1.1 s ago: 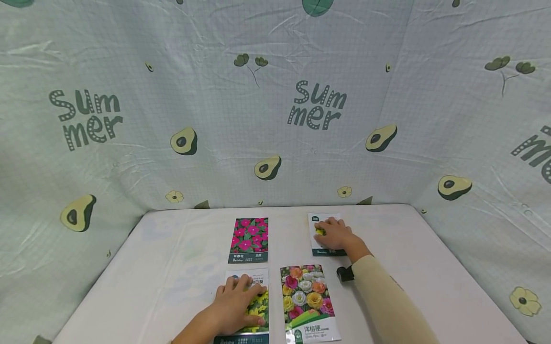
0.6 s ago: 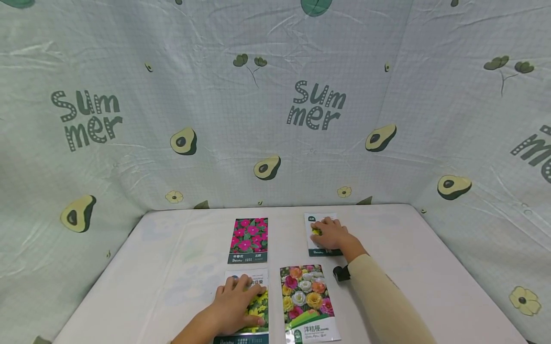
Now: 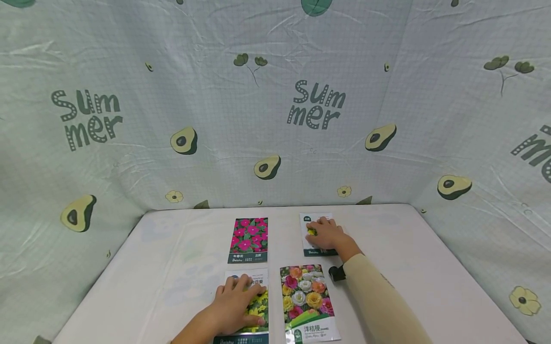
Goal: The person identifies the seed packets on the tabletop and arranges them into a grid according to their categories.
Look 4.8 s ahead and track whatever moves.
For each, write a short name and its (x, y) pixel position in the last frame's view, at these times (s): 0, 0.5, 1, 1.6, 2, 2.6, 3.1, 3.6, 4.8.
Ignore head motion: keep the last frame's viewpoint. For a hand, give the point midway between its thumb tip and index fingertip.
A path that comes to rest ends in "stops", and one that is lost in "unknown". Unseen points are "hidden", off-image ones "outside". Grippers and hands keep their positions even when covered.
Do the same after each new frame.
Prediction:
white and green seed packet with yellow flowers: (319, 234) (315, 234) (313, 235) (309, 235) (306, 235) (303, 235) (302, 236) (300, 237) (296, 237)
right hand: (304, 230) (300, 231) (299, 231) (294, 232) (292, 233) (289, 233) (286, 234) (285, 235) (281, 235)

